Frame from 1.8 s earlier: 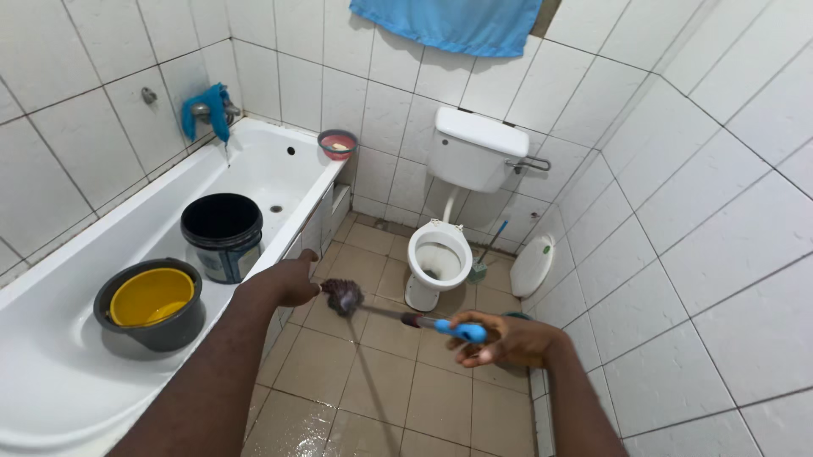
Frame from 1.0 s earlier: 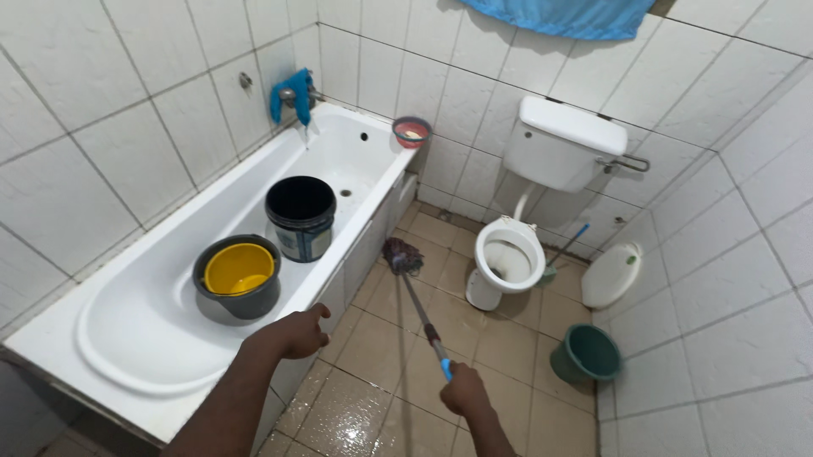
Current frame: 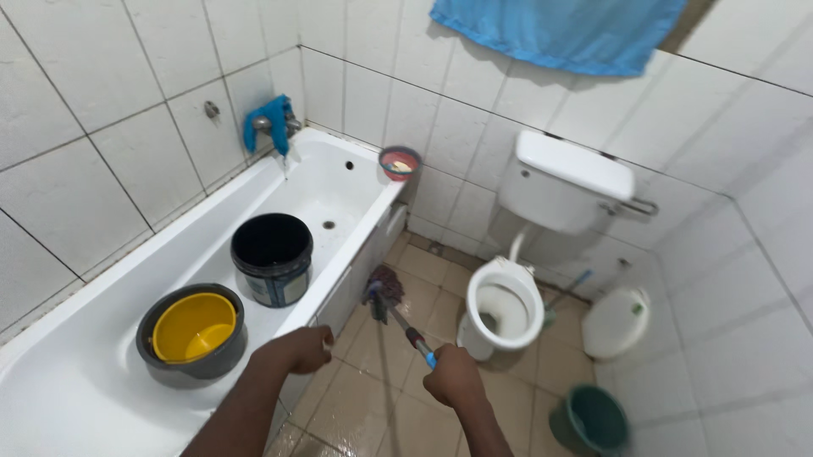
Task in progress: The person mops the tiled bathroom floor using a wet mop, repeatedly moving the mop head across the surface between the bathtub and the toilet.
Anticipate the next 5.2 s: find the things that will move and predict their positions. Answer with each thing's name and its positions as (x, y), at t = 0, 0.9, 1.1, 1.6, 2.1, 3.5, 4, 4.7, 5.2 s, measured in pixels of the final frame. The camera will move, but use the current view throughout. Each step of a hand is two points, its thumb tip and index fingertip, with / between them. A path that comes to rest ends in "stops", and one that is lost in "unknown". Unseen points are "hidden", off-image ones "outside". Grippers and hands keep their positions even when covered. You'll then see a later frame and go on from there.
string mop with blue grip: (401, 321) (441, 283) (427, 320) (396, 399) (395, 310) (441, 380) (421, 379) (446, 270) (449, 304)
left hand: (328, 358)/(329, 343) (353, 323)/(352, 314) (333, 338)/(336, 327) (292, 414)/(297, 399) (293, 322)/(295, 324) (336, 363)/(339, 362) (307, 389)/(308, 388) (302, 342)/(304, 341) (269, 357)/(271, 357)
right hand: (438, 379)/(439, 368) (506, 319)/(501, 314) (503, 400)/(498, 382) outside/(451, 456) (376, 404)/(385, 390) outside outside/(466, 449) (465, 317)/(467, 306) (466, 382)/(473, 365)

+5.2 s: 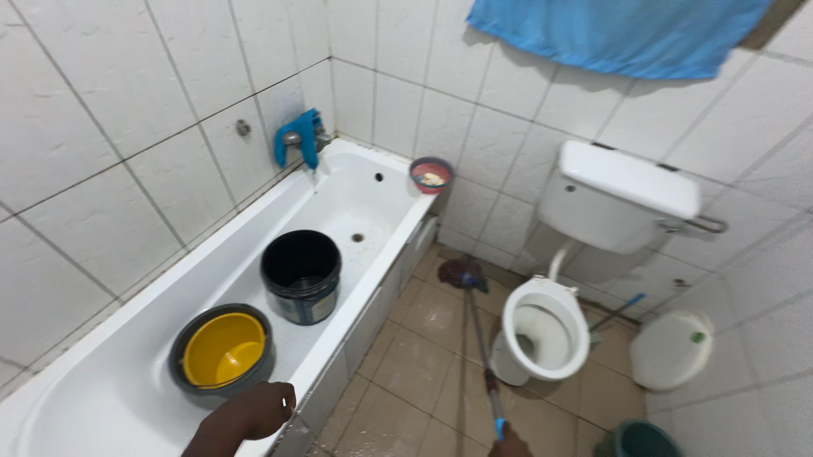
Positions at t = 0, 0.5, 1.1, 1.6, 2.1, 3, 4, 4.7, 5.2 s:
string mop with blue grip: (480, 340) outside outside outside (510, 453) (517, 428) (486, 384) outside outside
left hand: (286, 411)/(288, 410) outside outside outside outside outside outside outside/(442, 455) outside/(396, 446)
right hand: (500, 433)/(507, 412) outside outside outside outside outside outside outside outside

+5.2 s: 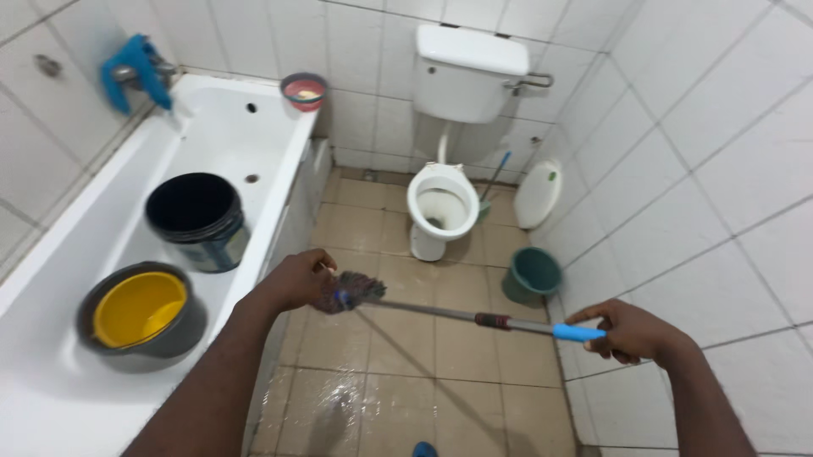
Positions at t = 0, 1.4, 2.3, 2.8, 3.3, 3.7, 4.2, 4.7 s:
string mop with blue grip: (445, 314) (348, 277) (351, 174) (368, 181) (378, 213) (362, 257) (343, 234) (378, 187)
left hand: (329, 275)/(331, 267) (275, 314)/(278, 306) (257, 225)/(253, 222) (243, 242)/(240, 242) (261, 258)/(262, 255) (252, 276)/(254, 273) (217, 285)/(219, 285) (249, 247)/(247, 252)
right hand: (584, 350)/(564, 328) (404, 314)/(390, 287) (376, 221)/(373, 203) (399, 234)/(396, 218) (444, 262)/(435, 253) (411, 276)/(417, 284) (331, 269)/(342, 264) (383, 228)/(390, 225)

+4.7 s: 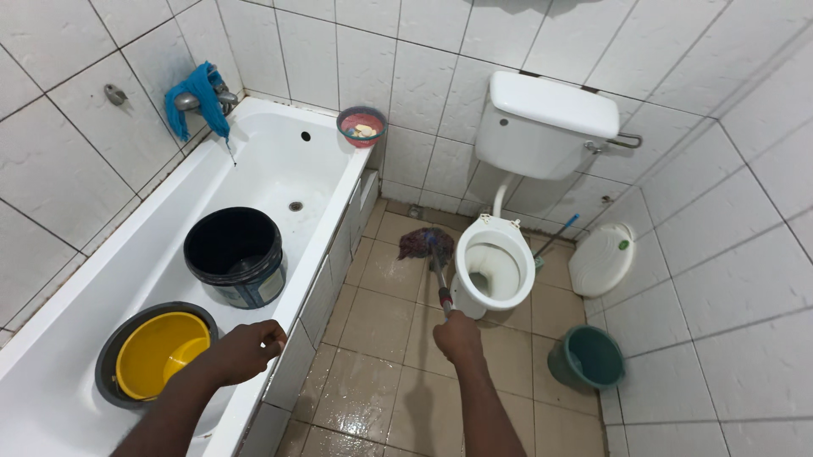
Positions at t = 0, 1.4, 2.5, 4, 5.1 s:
string mop with blue grip: (440, 273) (448, 382) outside outside outside
left hand: (283, 345)/(280, 345) outside outside outside outside
right hand: (441, 329)/(448, 321) outside/(494, 448) outside outside outside

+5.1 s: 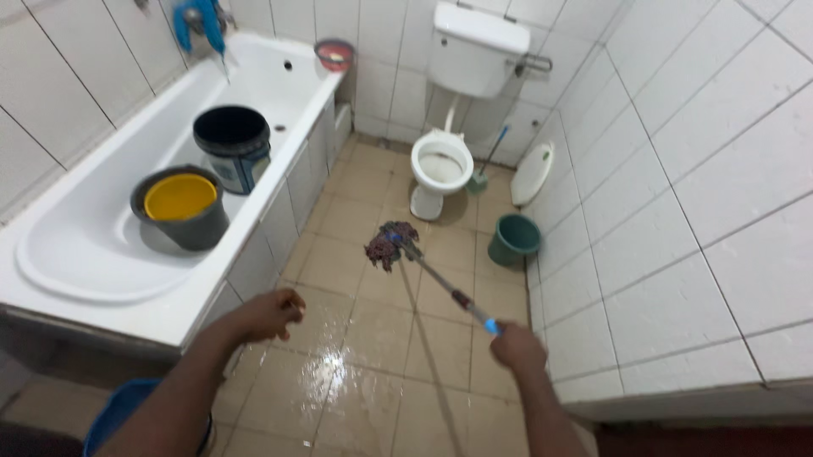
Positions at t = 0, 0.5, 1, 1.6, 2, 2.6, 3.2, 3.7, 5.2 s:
string mop with blue grip: (437, 277) (467, 299) (503, 284) (437, 200) (428, 216) (472, 316) (429, 368) (443, 350) (405, 231)
left hand: (299, 315)/(299, 309) (348, 299)/(346, 297) (363, 292)/(359, 292) (358, 296)/(352, 292) (335, 334)/(325, 326) (339, 404)/(331, 393) outside (328, 454)/(320, 441) (319, 327)/(312, 324)
right hand: (500, 337)/(497, 320) (591, 359)/(582, 351) (634, 302)/(620, 293) (484, 232)/(482, 226) (472, 281)/(466, 261) (624, 364)/(586, 334) (488, 389)/(490, 384) (558, 412)/(547, 391) (451, 280)/(448, 271)

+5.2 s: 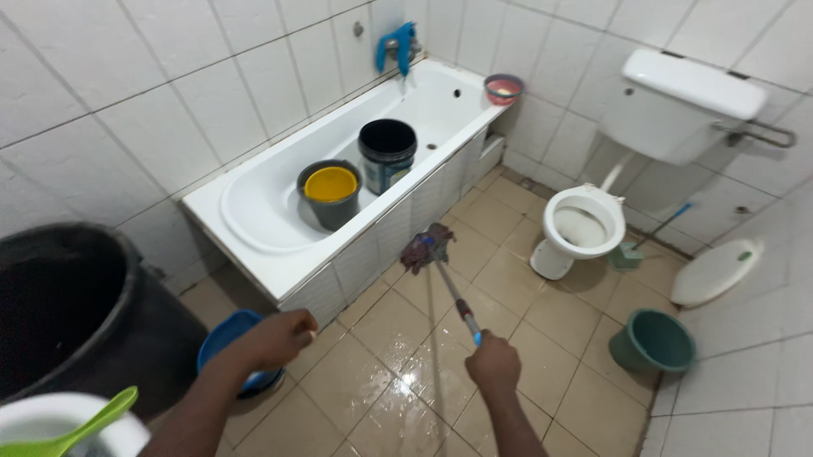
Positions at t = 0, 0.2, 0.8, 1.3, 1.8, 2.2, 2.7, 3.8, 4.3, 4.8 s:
string mop with blue grip: (450, 283) (453, 280) (404, 258) (395, 257) (392, 199) (436, 168) (468, 148) (396, 173) (415, 194) (420, 152)
left hand: (313, 336)/(313, 331) (297, 329)/(298, 324) (319, 297)/(320, 291) (263, 254)/(266, 252) (318, 225)/(324, 222) (360, 164)/(361, 164) (363, 162)/(361, 166) (314, 187)/(315, 189) (317, 182)/(319, 185) (345, 178)/(347, 181)
right hand: (476, 357)/(479, 345) (497, 345)/(501, 330) (449, 296)/(453, 281) (420, 332)/(424, 314) (405, 225)/(410, 228) (441, 203)/(445, 203) (479, 184)/(482, 180) (410, 202)/(421, 194) (422, 251)/(435, 248) (430, 183)/(437, 175)

